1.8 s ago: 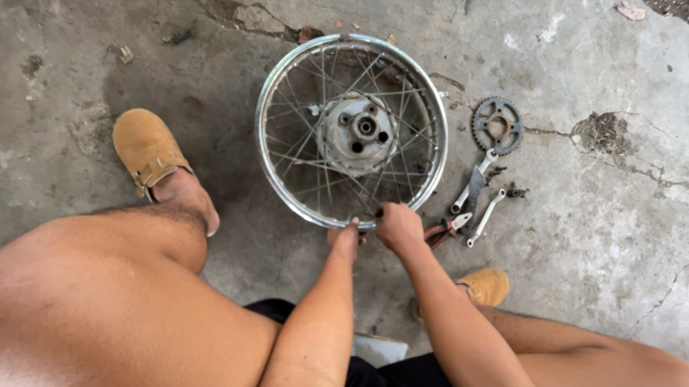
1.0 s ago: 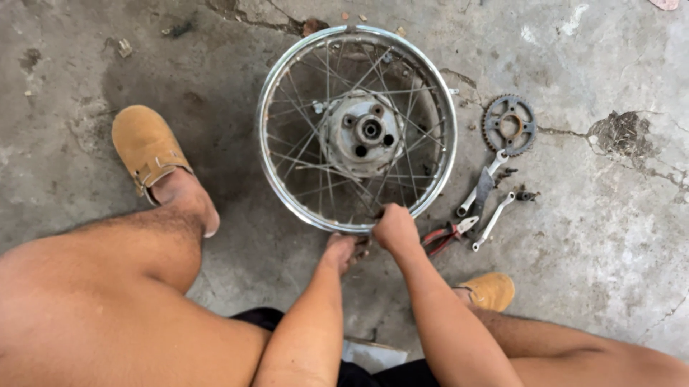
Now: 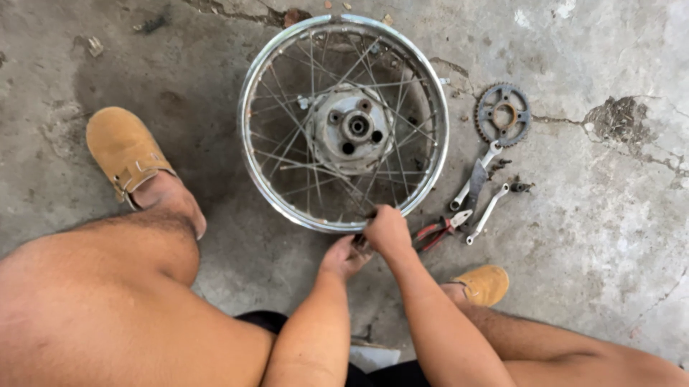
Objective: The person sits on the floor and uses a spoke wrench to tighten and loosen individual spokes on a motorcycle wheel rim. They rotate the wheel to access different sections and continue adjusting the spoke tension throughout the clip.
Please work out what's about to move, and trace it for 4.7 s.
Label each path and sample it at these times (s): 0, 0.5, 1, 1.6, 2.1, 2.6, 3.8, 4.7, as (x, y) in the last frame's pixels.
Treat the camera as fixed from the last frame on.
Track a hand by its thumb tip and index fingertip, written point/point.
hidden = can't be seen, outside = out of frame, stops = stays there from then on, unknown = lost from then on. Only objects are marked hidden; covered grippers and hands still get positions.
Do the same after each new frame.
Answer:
small dark spoke wrench: (370, 216) (369, 217) (371, 220) (371, 215) (371, 215) (371, 216) (401, 215) (413, 201)
left hand: (358, 228)/(368, 231) (359, 231)/(364, 234) (356, 230)/(361, 232) (350, 228)/(360, 232) (354, 226)/(365, 230) (351, 225)/(362, 230) (393, 237)/(384, 238) (410, 197)/(403, 200)
right hand: (371, 222)/(369, 222) (371, 225)/(369, 223) (372, 227)/(369, 224) (372, 225)/(370, 222) (373, 222)/(371, 221) (371, 223)/(369, 222) (410, 221)/(405, 221) (409, 202)/(407, 203)

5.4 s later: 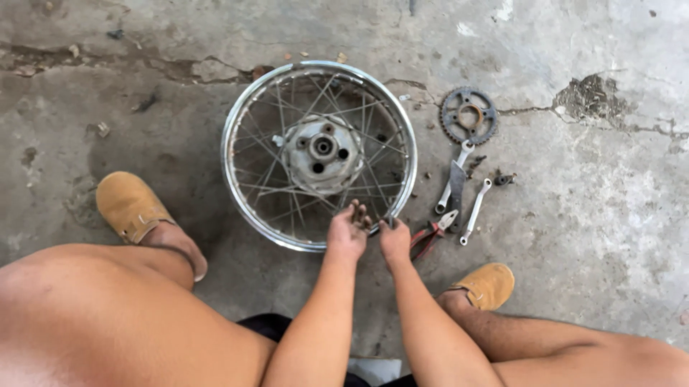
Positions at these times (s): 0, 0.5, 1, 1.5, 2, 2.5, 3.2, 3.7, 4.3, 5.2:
small dark spoke wrench: (391, 221) (401, 208) (390, 203) (386, 209) (376, 219) (374, 222) (355, 230) (355, 226) (367, 219) (370, 210)
left hand: (351, 207)/(354, 202) (336, 208)/(327, 195) (314, 207)/(318, 206) (291, 200)/(261, 200) (279, 173)/(259, 169) (316, 207)/(322, 218) (333, 222)/(335, 223) (307, 235)/(305, 233) (296, 246)/(295, 268) (286, 233)/(258, 239)
right hand: (381, 223)/(385, 221) (389, 218)/(398, 205) (383, 216)/(391, 206) (383, 220)/(389, 209) (373, 230)/(376, 224) (373, 233)/(381, 230) (353, 236)/(355, 244) (354, 235)/(355, 237) (361, 224)/(366, 226) (364, 214)/(370, 210)

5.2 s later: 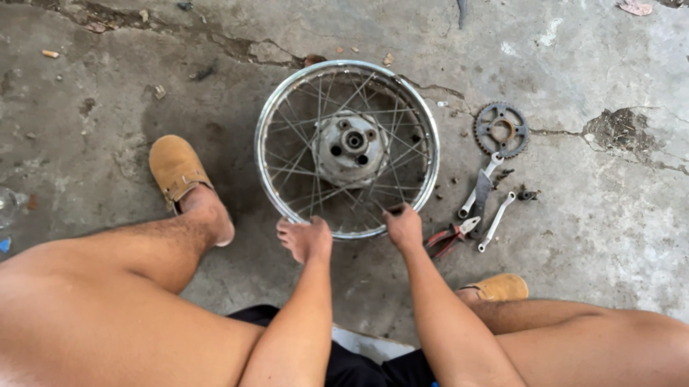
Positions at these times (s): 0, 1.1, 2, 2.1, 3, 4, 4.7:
small dark spoke wrench: (393, 211) (383, 229) (401, 228) (403, 228) (362, 240) (401, 232) (402, 229)
left hand: (312, 218)/(284, 221) (345, 234)/(347, 241) (360, 230)/(358, 240) (357, 234)/(357, 241) (366, 233)/(369, 243) (361, 240)/(366, 240) (367, 226)/(366, 240)
right hand: (386, 214)/(392, 212) (382, 232)/(393, 229) (400, 223)/(400, 229) (402, 223)/(402, 229) (356, 243)/(358, 242) (405, 224)/(400, 229) (404, 216)/(399, 226)

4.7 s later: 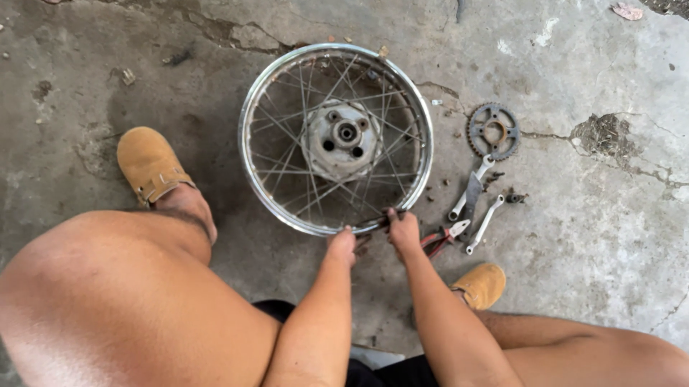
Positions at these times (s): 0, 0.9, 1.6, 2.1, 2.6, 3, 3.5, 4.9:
small dark spoke wrench: (388, 219) (388, 219) (389, 215) (384, 213) (344, 224) (382, 215) (385, 216) (385, 228)
right hand: (390, 207)/(385, 216) (394, 208)/(386, 220) (399, 205)/(391, 212) (388, 203)/(383, 216) (346, 228)/(347, 224) (384, 203)/(381, 213) (391, 204)/(385, 213) (387, 219)/(386, 234)

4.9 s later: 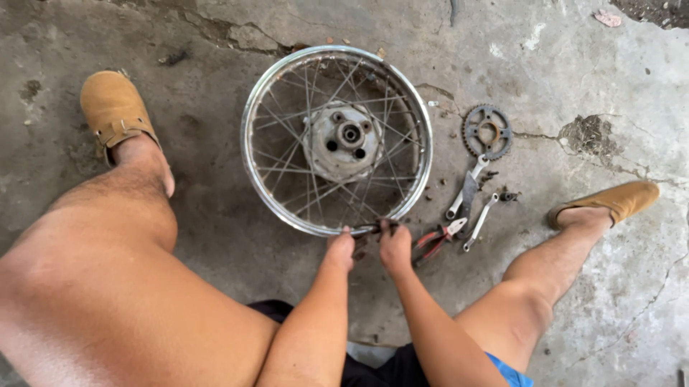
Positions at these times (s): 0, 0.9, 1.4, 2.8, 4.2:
small dark spoke wrench: (380, 227) (389, 228) (378, 235) (391, 231) (394, 226)
right hand: (383, 218)/(381, 233) (394, 221)/(385, 225) (374, 234)/(371, 241) (387, 232)/(385, 230) (393, 225)/(393, 223)

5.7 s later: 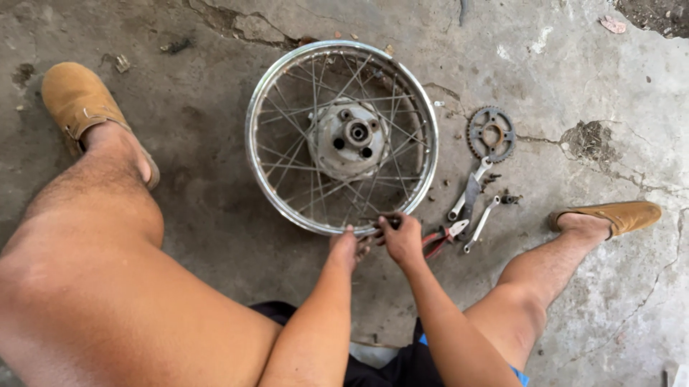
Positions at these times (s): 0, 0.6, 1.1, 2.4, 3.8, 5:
chrome spoked motorcycle wheel: (342, 138) (343, 136) (343, 138) (339, 140) (330, 131) (337, 124)
small dark spoke wrench: (388, 223) (374, 224) (372, 223) (371, 224) (380, 208) (353, 190)
left hand: (350, 225)/(352, 231) (351, 224)/(351, 231) (352, 227)/(358, 231) (357, 240)/(358, 241) (367, 240)/(361, 246) (327, 185)/(319, 179)
right hand: (380, 218)/(381, 217) (379, 231)/(379, 225) (379, 230)/(379, 229) (378, 233)/(376, 231) (380, 215)/(377, 213) (347, 189)/(340, 192)

